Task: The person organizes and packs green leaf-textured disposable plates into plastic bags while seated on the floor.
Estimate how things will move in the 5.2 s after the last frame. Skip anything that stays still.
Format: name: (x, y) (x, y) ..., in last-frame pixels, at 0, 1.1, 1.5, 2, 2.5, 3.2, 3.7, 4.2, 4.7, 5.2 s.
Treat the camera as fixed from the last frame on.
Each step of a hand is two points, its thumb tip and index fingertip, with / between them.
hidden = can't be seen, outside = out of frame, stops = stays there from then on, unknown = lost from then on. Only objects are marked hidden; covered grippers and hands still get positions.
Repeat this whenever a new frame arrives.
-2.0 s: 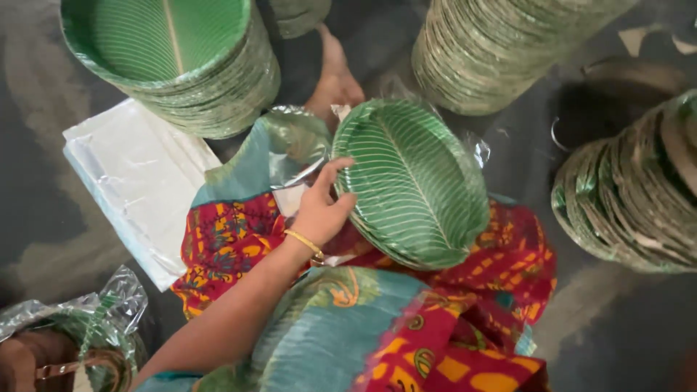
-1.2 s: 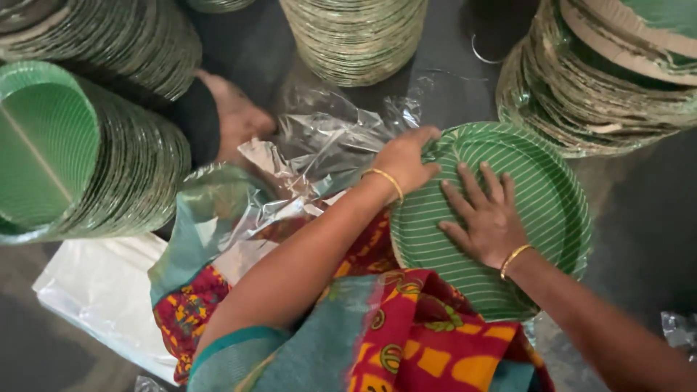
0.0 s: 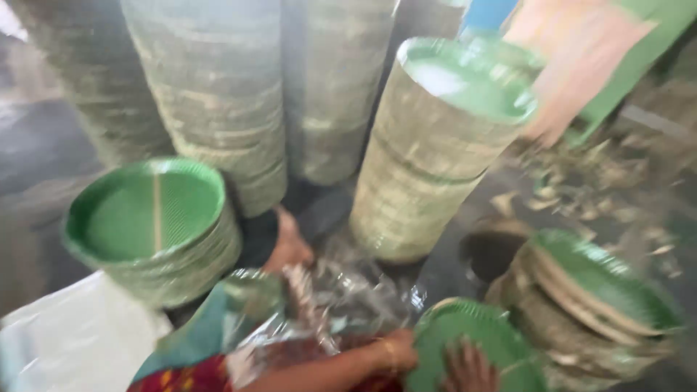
bundle of green leaf-pattern plates: (476, 357) (439, 351) (460, 343) (479, 342) (469, 348) (402, 311) (276, 354) (268, 351) (264, 357) (235, 338)
left hand: (417, 368)/(414, 360) (394, 335)/(388, 329) (408, 348)/(404, 336) (413, 366)/(408, 356) (408, 364)/(407, 351) (361, 332)/(358, 322) outside/(230, 384) outside/(236, 391) outside/(235, 391) (215, 372)/(223, 367)
right hand: (447, 367)/(454, 336) (424, 366)/(438, 336) (433, 362)/(449, 331) (428, 340)/(440, 317) (423, 355)/(440, 326) (401, 330)/(411, 299) (452, 124)/(451, 119) (479, 111)/(480, 110) (463, 118)/(470, 117) (456, 174)/(453, 167)

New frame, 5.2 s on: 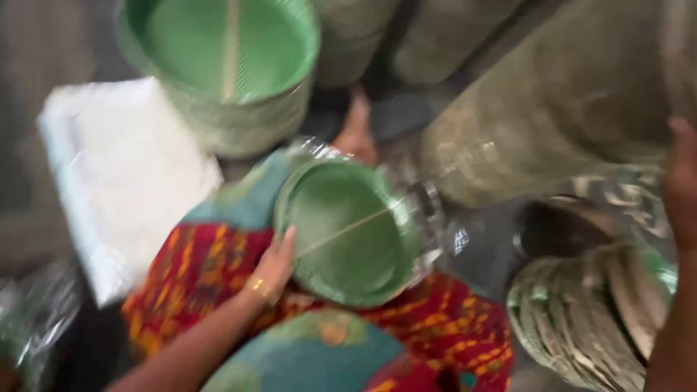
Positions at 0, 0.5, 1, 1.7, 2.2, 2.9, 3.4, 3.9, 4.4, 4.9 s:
bundle of green leaf-pattern plates: (346, 232) (328, 214) (309, 213) (327, 213) (487, 310) (524, 357) (546, 362) stops
clear plastic bag: (408, 212) (408, 212) (408, 212) (408, 212) (408, 212) (381, 207) (384, 208) (381, 219) (388, 218) (378, 167)
green leaf-pattern plate: (221, 33) (221, 33) (234, 20) (354, 210) (489, 309) (526, 357) (549, 362) stops
left hand: (289, 231)/(291, 226) (297, 218)/(300, 210) (315, 239)/(299, 212) (306, 223)/(304, 213) (420, 282)/(422, 275) (385, 262)/(393, 197) (388, 263)/(391, 254) (395, 265)/(393, 255) (386, 242)/(385, 241) (391, 77)/(391, 81)
right hand: (672, 165)/(673, 152) (348, 281)/(342, 267) (263, 92)/(260, 83) (337, 269)/(328, 249) (431, 326)/(431, 284) (433, 343)/(452, 310) (414, 281)/(424, 253) (418, 266)/(416, 257) (422, 247)/(422, 241) (370, 260)/(368, 255)

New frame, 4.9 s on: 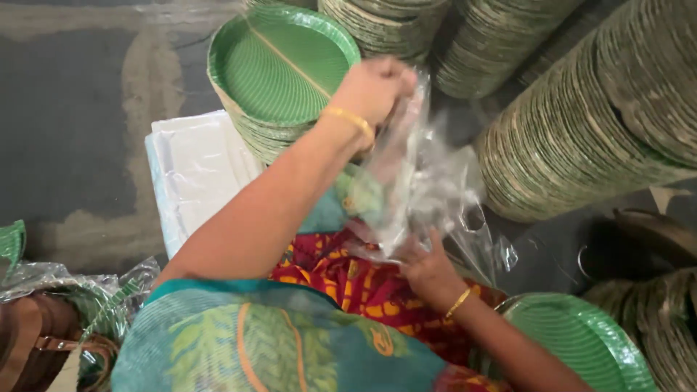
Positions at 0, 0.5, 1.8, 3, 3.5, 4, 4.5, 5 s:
bundle of green leaf-pattern plates: (566, 365) (566, 365) outside outside hidden hidden hidden hidden
clear plastic bag: (408, 174) (388, 209) (544, 305) outside hidden hidden hidden hidden
green leaf-pattern plate: (570, 365) (570, 365) outside outside hidden hidden hidden hidden
left hand: (411, 85)/(412, 89) (422, 165)/(418, 158) (455, 324)/(487, 330) unknown
right hand: (405, 269)/(403, 263) (436, 193)/(441, 193) (634, 319)/(635, 323) outside unknown

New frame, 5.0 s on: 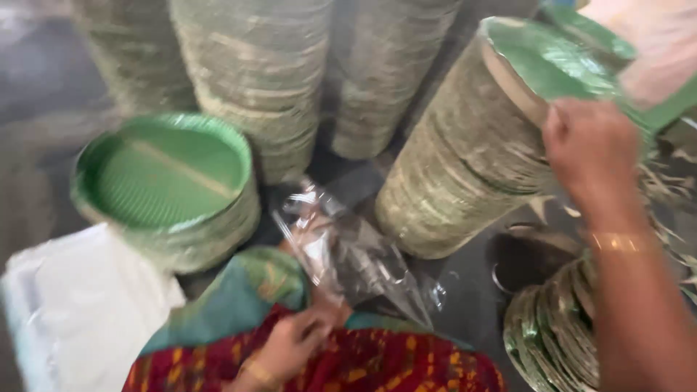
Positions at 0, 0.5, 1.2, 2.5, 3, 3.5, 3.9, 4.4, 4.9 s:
second bundle of green leaf-pattern plates: (550, 76) (378, 288) (321, 269) (330, 273) (337, 271) (498, 362) (506, 370) (509, 375) (510, 363)
left hand: (324, 329)/(328, 321) (355, 288)/(349, 247) (34, 272)/(11, 229) (264, 285)/(272, 277) (279, 283)/(269, 259) (441, 339)/(439, 292) (467, 319)/(454, 296) (450, 302)/(458, 296) (448, 329)/(452, 302)
right hand: (545, 117)/(555, 127) (378, 308)/(372, 296) (375, 334)/(365, 327) (326, 351)/(322, 333) (348, 352)/(345, 333) (450, 367)/(461, 328) (455, 377)/(466, 339) (442, 383)/(444, 338) (483, 327)/(504, 302)

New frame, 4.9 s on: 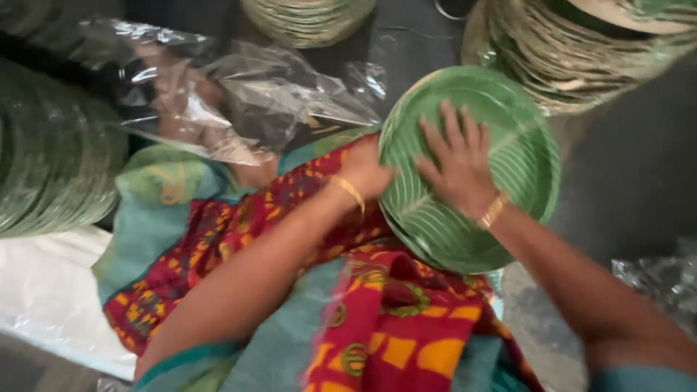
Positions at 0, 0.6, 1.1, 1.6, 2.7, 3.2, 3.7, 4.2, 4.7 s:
second bundle of green leaf-pattern plates: (469, 169) (473, 168) (465, 168) (363, 166) (189, 218) (195, 218) (188, 238) (196, 235) (277, 164)
green leaf-pattern plate: outside outside outside outside outside outside outside (122, 173) (285, 153)
left hand: (399, 169)/(393, 139) (383, 161)/(385, 154) (381, 169)/(367, 149) (308, 201)/(293, 152) (196, 269)/(137, 248) (193, 261)/(139, 250) (190, 274)/(151, 251) (185, 267)/(143, 248) (261, 215)/(245, 195)
right hand: (426, 150)/(439, 110) (424, 155)/(440, 123) (421, 154)/(437, 121) (344, 147)/(342, 110) unknown

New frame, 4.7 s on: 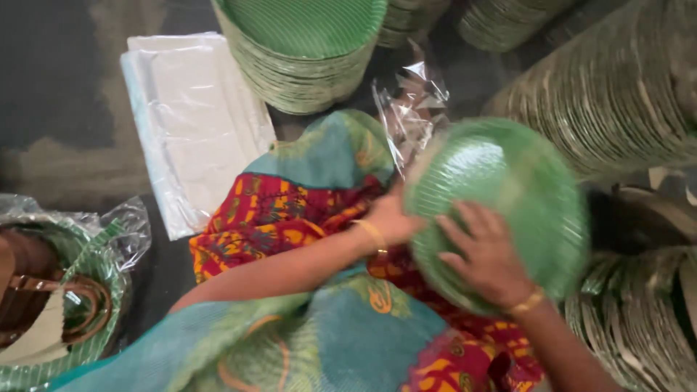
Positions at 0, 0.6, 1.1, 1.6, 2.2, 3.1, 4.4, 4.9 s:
second bundle of green leaf-pattern plates: (497, 216) (581, 357) (572, 329) stops
clear plastic bag: (414, 114) (492, 148) (511, 147) (511, 181) (464, 181) (512, 130) (496, 155) (506, 183)
green leaf-pattern plate: (499, 212) (586, 359) (576, 331) stops
left hand: (428, 223)/(424, 197) (451, 147)/(457, 136) (419, 162)/(423, 157) (394, 228)/(393, 222) (415, 186)/(425, 161) (434, 118)/(428, 81) (457, 223)/(470, 196) (464, 230)/(460, 214)
right hand: (442, 259)/(441, 221) (503, 346)/(520, 323) (503, 345)/(510, 321) (464, 282)/(478, 251) (439, 270)/(431, 257) (478, 264)/(477, 238) (460, 248)/(462, 240) (485, 230)/(481, 220)

